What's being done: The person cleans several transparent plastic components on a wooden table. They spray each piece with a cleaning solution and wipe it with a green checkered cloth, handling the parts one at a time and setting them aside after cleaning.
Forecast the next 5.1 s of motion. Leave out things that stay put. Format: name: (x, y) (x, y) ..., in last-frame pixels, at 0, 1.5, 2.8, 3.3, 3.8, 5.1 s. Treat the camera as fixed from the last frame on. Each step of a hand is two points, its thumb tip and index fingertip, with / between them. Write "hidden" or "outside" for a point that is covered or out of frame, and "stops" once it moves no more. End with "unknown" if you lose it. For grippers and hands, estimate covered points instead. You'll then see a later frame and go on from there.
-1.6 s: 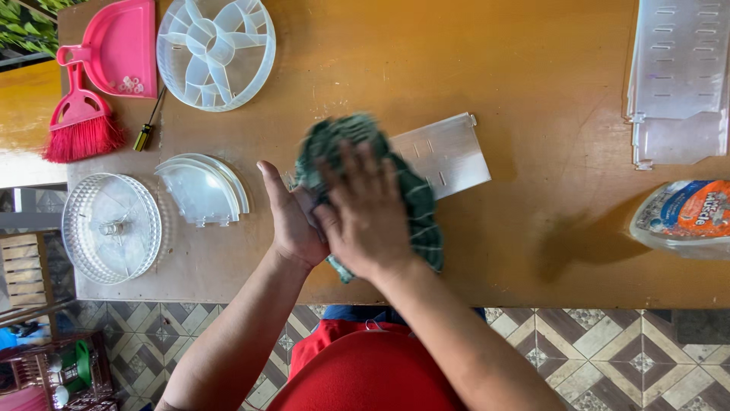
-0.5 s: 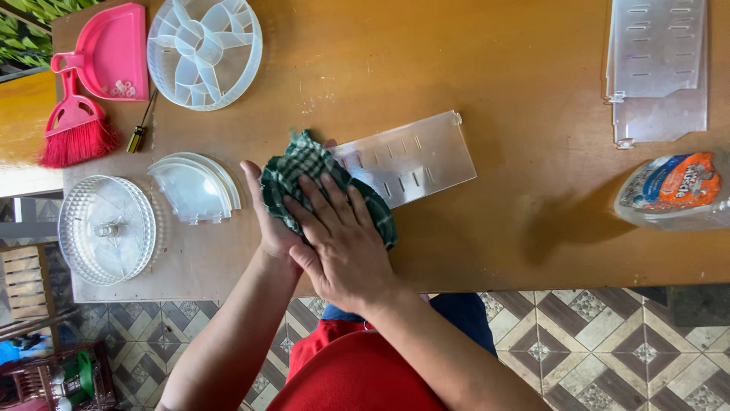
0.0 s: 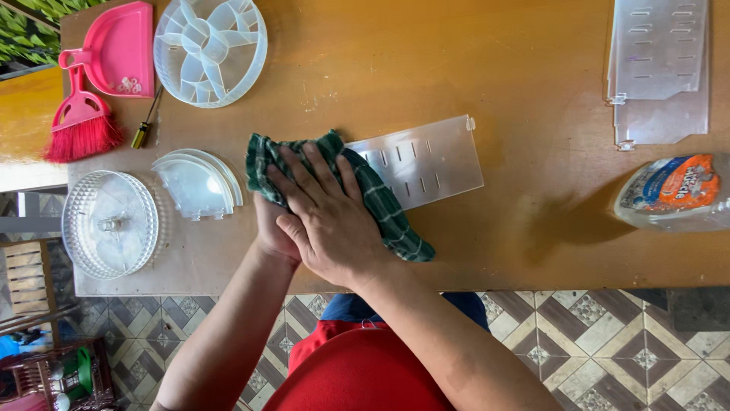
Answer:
green checkered cloth: (336, 185) (341, 198) (394, 204) (403, 180) (368, 199) (416, 183)
left hand: (258, 158)/(307, 138) (256, 181)/(328, 165) (344, 216)/(352, 183) (321, 210)/(340, 180) (268, 164)/(331, 152) (274, 157)/(346, 142)
right hand: (294, 221)/(284, 180) (311, 234)/(302, 194) (381, 154)/(382, 123) (366, 175)/(364, 139) (338, 233)/(331, 197) (385, 176)/(398, 131)

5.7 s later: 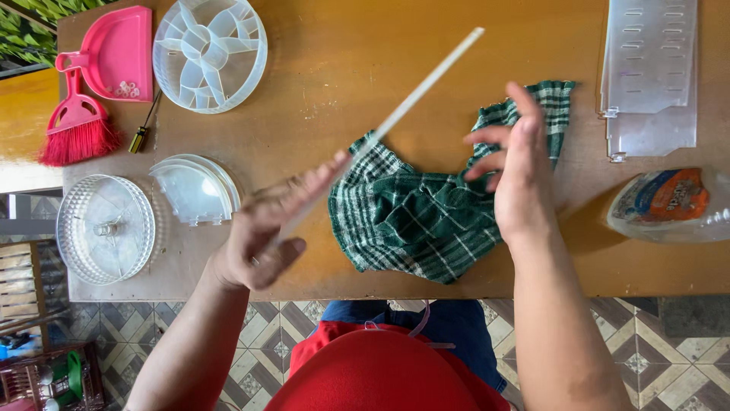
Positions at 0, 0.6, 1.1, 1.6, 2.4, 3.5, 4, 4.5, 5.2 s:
green checkered cloth: (439, 208) (439, 208) (439, 208) (439, 208) (439, 208) (439, 208) (462, 203) (450, 167) (446, 155)
clear slotted plastic panel: (374, 139) (429, 181) (455, 143) (469, 144) (460, 154) (423, 127) (373, 132) (368, 181) (376, 187)
spray bottle with white and red trigger: (678, 204) (678, 204) (678, 204) (452, 248) (565, 197) (667, 193) stops
left hand: (314, 244)/(333, 196) (305, 174)/(359, 135) (366, 125)/(422, 103) (373, 110)/(443, 98) (363, 127)/(431, 109) (311, 120)/(380, 93) (261, 126)/(335, 101) (270, 147)/(343, 136) (276, 159)/(351, 154)
right hand: (526, 133)/(513, 103) (500, 179)/(481, 158) (691, 191)/outside (495, 262)/(480, 229) (591, 224)/(591, 202) (663, 217)/outside (529, 188)/(538, 197) (379, 188)/(387, 149) (389, 158)/(393, 112)

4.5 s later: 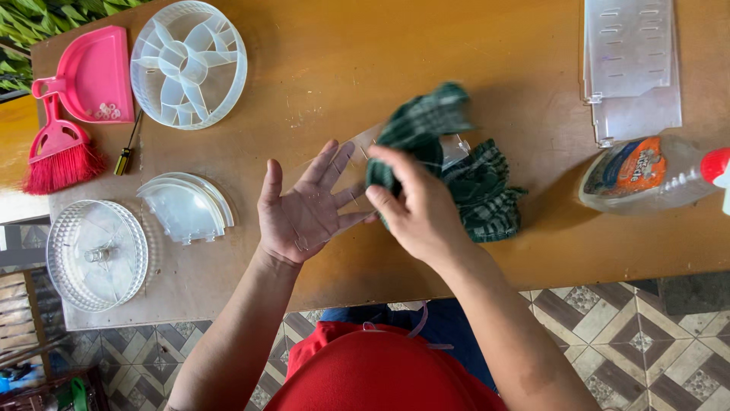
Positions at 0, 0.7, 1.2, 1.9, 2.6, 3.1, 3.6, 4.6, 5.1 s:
green checkered cloth: (445, 166) (438, 153) (417, 179) (330, 227) (418, 171) (374, 200) (415, 168) (392, 204) (412, 191)
clear slotted plastic panel: (365, 185) (373, 190) (367, 189) (371, 184) (368, 198) (378, 191) (363, 196) (367, 213) (434, 162)
left hand: (264, 158)/(337, 141) (271, 170)/(345, 159) (265, 172)/(344, 162) (245, 181)/(325, 167) (260, 183)/(347, 170) (259, 181)/(345, 164) (246, 181)/(336, 163) (325, 234)/(320, 164) (353, 206)/(355, 201)
right hand: (376, 191)/(382, 152) (384, 160)/(385, 115) (361, 195)/(363, 150) (314, 228)/(298, 186) (390, 158)/(394, 118) (326, 188)/(323, 150) (401, 160)/(409, 122) (389, 165)/(404, 133) (338, 214)/(346, 180)

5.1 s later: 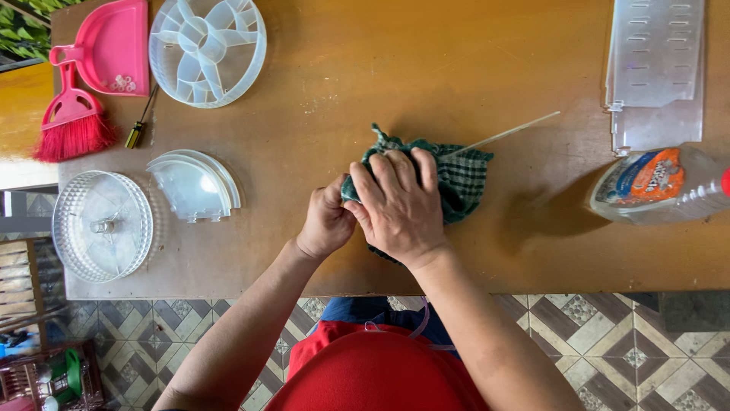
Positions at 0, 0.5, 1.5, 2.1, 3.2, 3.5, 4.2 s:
green checkered cloth: (428, 185) (426, 179) (463, 153) (426, 174) (354, 174) (387, 213) (347, 174)
clear slotted plastic panel: (451, 158) (443, 160) (423, 146) (321, 157) (307, 164) (298, 130) (296, 138)
left hand: (365, 196)/(367, 191) (367, 204)/(376, 193) (349, 192)/(358, 183) (342, 187)/(331, 147) (307, 169)/(307, 173) (272, 145)/(274, 148) (277, 130)/(279, 139)
right hand: (351, 203)/(362, 168) (347, 202)/(353, 163) (556, 87)/(542, 65) (406, 163)/(402, 147) (368, 159)/(358, 141) (356, 170)/(351, 154) (335, 148)/(341, 127)

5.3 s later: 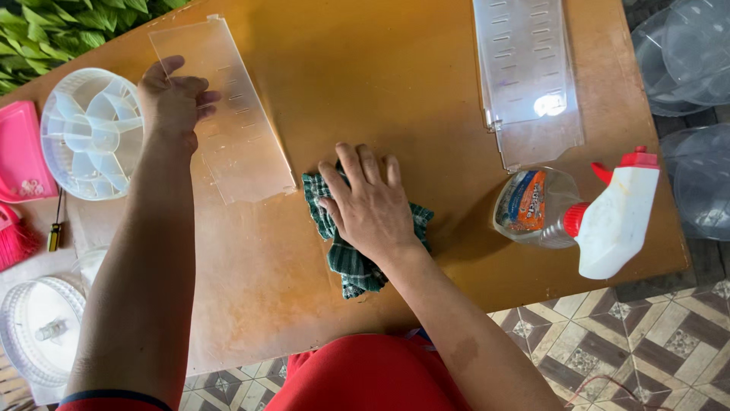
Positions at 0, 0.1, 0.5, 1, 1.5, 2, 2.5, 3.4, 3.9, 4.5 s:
clear slotted plastic panel: (224, 112) (229, 111) (267, 115) stops
spray bottle with white and red trigger: (570, 215) (570, 215) (570, 215) (570, 215) outside outside (574, 269) (383, 390) (413, 372) (507, 312)
clear slotted plastic panel: (521, 48) (521, 48) (521, 48) (521, 48) (538, 32) (530, 35) (462, 151) (326, 239) (349, 223) (360, 221)
left hand: (198, 82)/(178, 61) (211, 81)/(176, 55) (269, 95)/(235, 52) (454, 169)/(457, 117) (558, 130)/(534, 80) (542, 104)/(538, 59) (436, 319)/(448, 207) (239, 289)/(272, 243) (234, 287)/(302, 245) (235, 279)/(304, 240)
right hand: (321, 199)/(327, 162) (320, 199)/(327, 167) (347, 208)/(354, 180) (503, 269)/(667, 225) outside outside (552, 272)/(546, 202) (360, 394)/(351, 361) (406, 377)/(397, 357) (493, 312)/(495, 300)

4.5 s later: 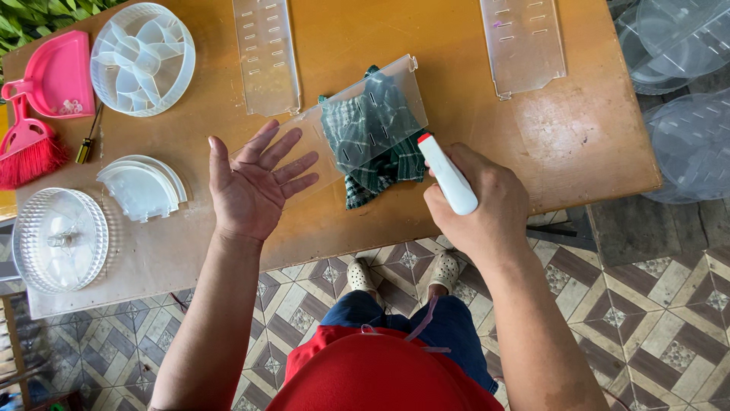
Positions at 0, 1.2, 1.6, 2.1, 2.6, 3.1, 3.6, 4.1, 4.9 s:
green checkered cloth: (374, 137) (374, 137) (439, 138) (379, 141) (383, 149) (355, 165) (337, 170) (357, 157) (389, 133)
spray bottle with white and red trigger: (452, 183) (502, 108) stops
clear slotted plastic panel: (336, 137) (261, 126) (252, 146) (257, 162) (267, 152) (246, 166) (220, 175) (240, 164) (269, 147)
left hand: (210, 140)/(278, 125) (142, 160)/(203, 135) (142, 167)/(210, 149) (161, 178)/(234, 154) (187, 172)/(245, 148) (198, 159)/(267, 144) (193, 156)/(265, 149) (170, 148)/(253, 135) (170, 144)/(255, 136)
right hand: (439, 180)/(440, 166) (446, 172)/(452, 167) (419, 120)/(428, 127) (287, 152)/(286, 114) (319, 151)/(312, 110) (261, 187)/(254, 145) (243, 198)/(236, 158) (262, 184)/(258, 144) (311, 133)/(310, 95)

